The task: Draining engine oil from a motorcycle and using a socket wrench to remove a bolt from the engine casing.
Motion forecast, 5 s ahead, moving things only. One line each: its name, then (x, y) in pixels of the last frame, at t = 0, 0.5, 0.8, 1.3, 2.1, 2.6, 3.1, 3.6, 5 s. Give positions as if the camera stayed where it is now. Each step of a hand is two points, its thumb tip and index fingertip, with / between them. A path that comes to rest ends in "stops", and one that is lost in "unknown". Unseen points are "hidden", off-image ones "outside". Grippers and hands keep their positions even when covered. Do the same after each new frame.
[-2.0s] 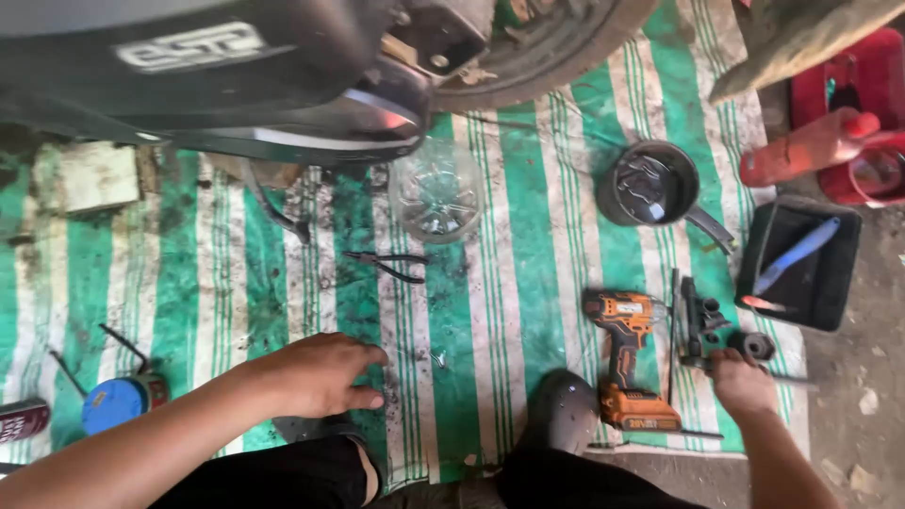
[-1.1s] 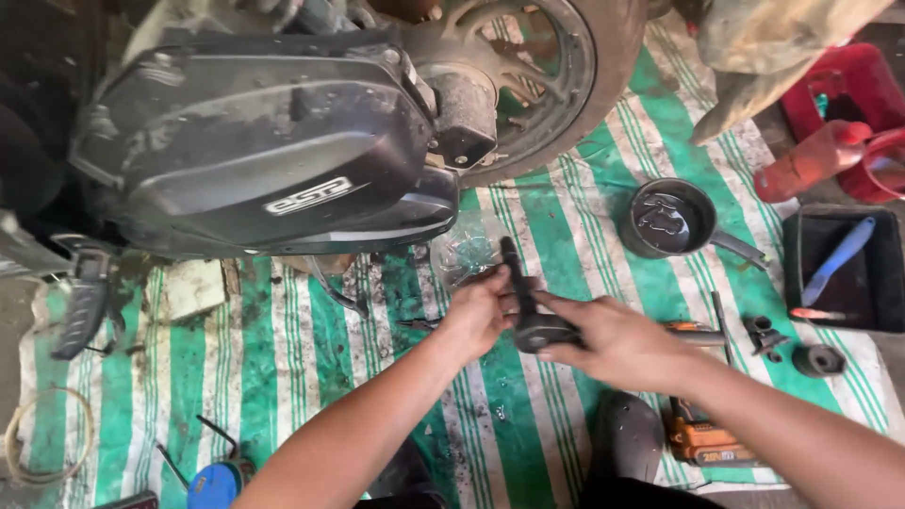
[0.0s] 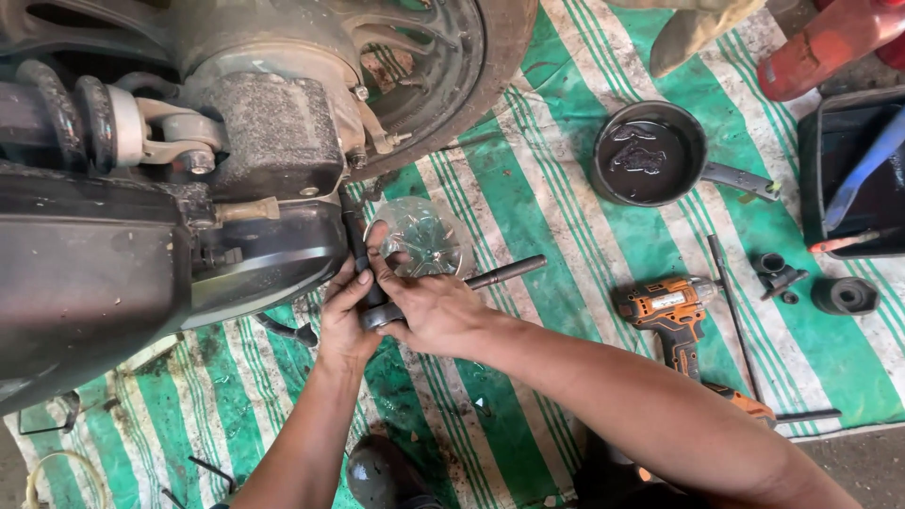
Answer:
black socket with extension bar: (359, 247) (357, 260) (360, 262) (360, 256) (361, 270) (364, 280) (362, 277) (371, 273) (384, 261)
left hand: (369, 273)/(376, 233) (356, 275)/(361, 224) (359, 271)/(361, 220) (356, 264)/(367, 240) (362, 263)/(364, 251) (363, 265)/(369, 250) (364, 263)/(371, 261) (360, 259)/(384, 281) (405, 287)/(409, 290)
right hand: (381, 331)/(370, 252) (373, 329)/(363, 257) (378, 327)/(367, 255) (387, 310)/(366, 259) (387, 328)/(358, 248) (385, 329)/(363, 262) (380, 336)/(373, 279) (417, 343)/(414, 286) (517, 283)/(528, 275)

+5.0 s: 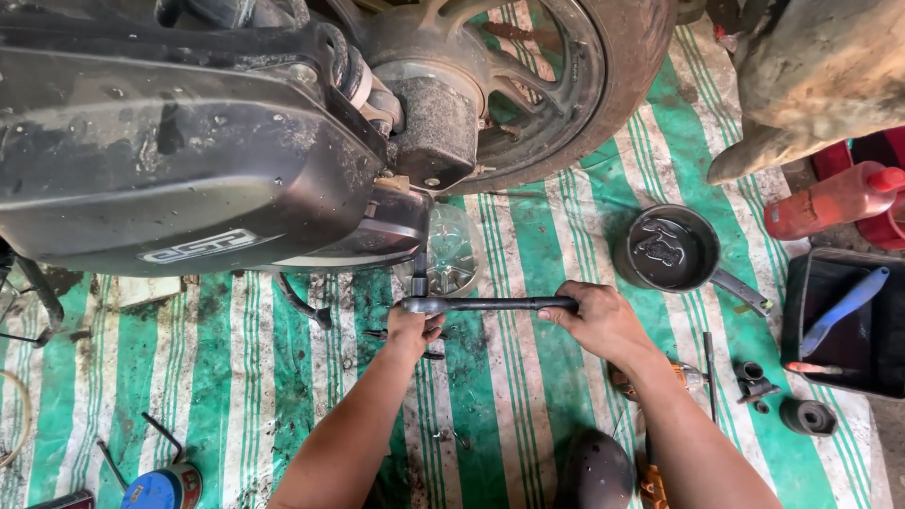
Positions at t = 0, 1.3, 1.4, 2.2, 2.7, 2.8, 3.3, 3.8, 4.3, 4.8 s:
black socket with extension bar: (420, 269) (419, 250) hidden hidden hidden hidden hidden hidden hidden (418, 246)
left hand: (421, 301)/(422, 306) (414, 256)/(420, 272) (413, 253)/(417, 275) (412, 251)/(425, 276) (418, 254)/(429, 278) (419, 253)/(432, 278) (417, 253)/(431, 279) (413, 253)/(429, 277) (417, 251)/(434, 275) (432, 250)/(429, 265)
right hand: (548, 315)/(558, 313) (529, 302)/(554, 308) (528, 301)/(553, 308) (523, 301)/(551, 312) (526, 298)/(553, 316) (526, 299)/(552, 315) (528, 296)/(556, 314) (527, 296)/(556, 314) (530, 292)/(562, 301) (533, 301)/(565, 300)

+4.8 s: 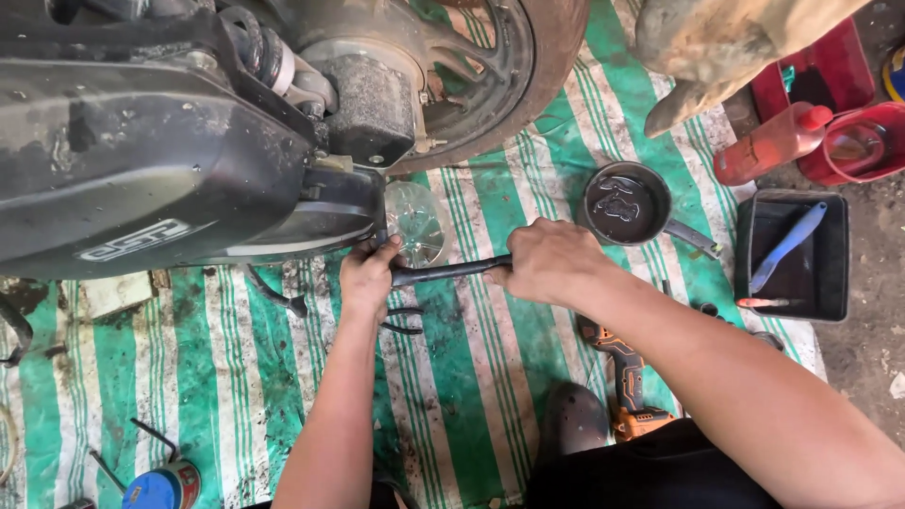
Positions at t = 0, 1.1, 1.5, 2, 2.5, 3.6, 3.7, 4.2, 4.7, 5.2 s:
black socket with extension bar: (382, 230) (383, 246) (381, 239) (378, 244) (378, 234) (378, 249) (378, 246) (378, 246) (380, 248) (388, 241)
left hand: (396, 233)/(396, 248) (385, 228)/(392, 235) (377, 234)/(380, 238) (364, 267)/(382, 274) (387, 239)/(384, 240) (377, 235)/(381, 244) (372, 233)/(385, 243) (378, 234)/(382, 245) (375, 232)/(387, 244) (383, 230)/(400, 236)
right hand: (492, 272)/(523, 268) (507, 270)/(508, 260) (500, 271)/(511, 255) (491, 268)/(503, 264) (490, 274)/(490, 260) (475, 278)/(484, 271) (480, 278)/(497, 269) (479, 285)/(498, 276) (481, 277)/(495, 267) (391, 296)/(413, 267)

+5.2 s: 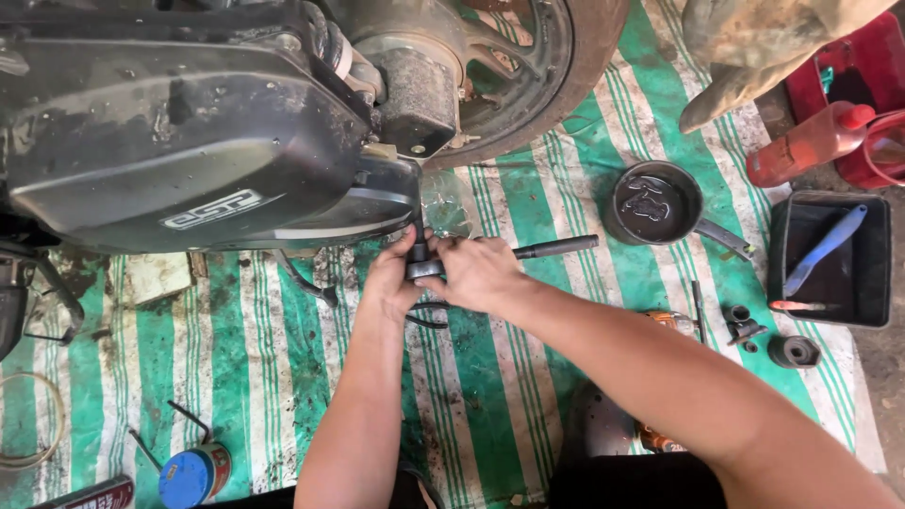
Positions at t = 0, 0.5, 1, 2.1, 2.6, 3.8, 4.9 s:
ratchet wrench: (509, 254) (510, 260) (573, 324) stops
left hand: (414, 224)/(429, 230) (415, 222)/(431, 231) (423, 223)/(415, 227) (419, 225)/(415, 224) stops
right hand: (422, 285)/(442, 259) (430, 306)/(447, 269) (530, 341)/(539, 335) (410, 250)/(413, 246) (413, 250)/(420, 246) (410, 258)/(413, 248) (399, 259)/(411, 248)

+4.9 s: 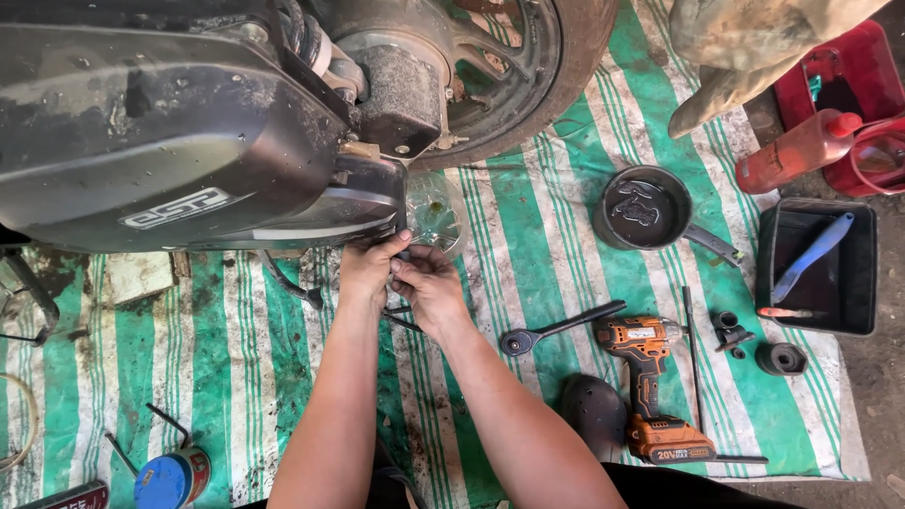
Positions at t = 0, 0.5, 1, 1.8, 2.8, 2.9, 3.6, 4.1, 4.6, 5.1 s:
left hand: (418, 231)/(402, 226) (413, 228)/(400, 225) (412, 230)/(399, 229) (410, 229)/(400, 227) (402, 228)/(393, 222) (399, 230)/(395, 226) (409, 233)/(394, 225) (406, 225)/(398, 222) stops

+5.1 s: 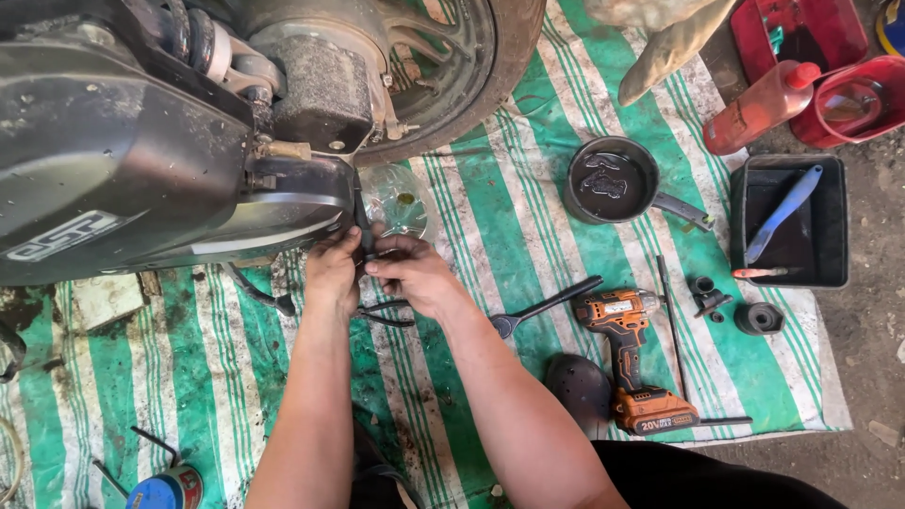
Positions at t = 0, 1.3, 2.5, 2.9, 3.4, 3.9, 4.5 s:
black socket with extension bar: (362, 223) (363, 227) (368, 238) (368, 243) (381, 266) (400, 284) (401, 293)
silver drain bolt: hidden hidden hidden hidden (364, 208) (388, 222) (386, 243)
left hand: (361, 223)/(365, 222) (368, 224)/(365, 225) (375, 229)/(366, 231) (378, 241)/(365, 237) (395, 267)/(383, 258) (415, 291)/(401, 280) (408, 288)/(400, 286)
right hand: (365, 269)/(371, 252) (365, 267)/(369, 250) (352, 162)/(359, 178) (350, 177)/(356, 184) (365, 212)/(366, 221) (395, 235)/(381, 241) (394, 244)/(384, 254)

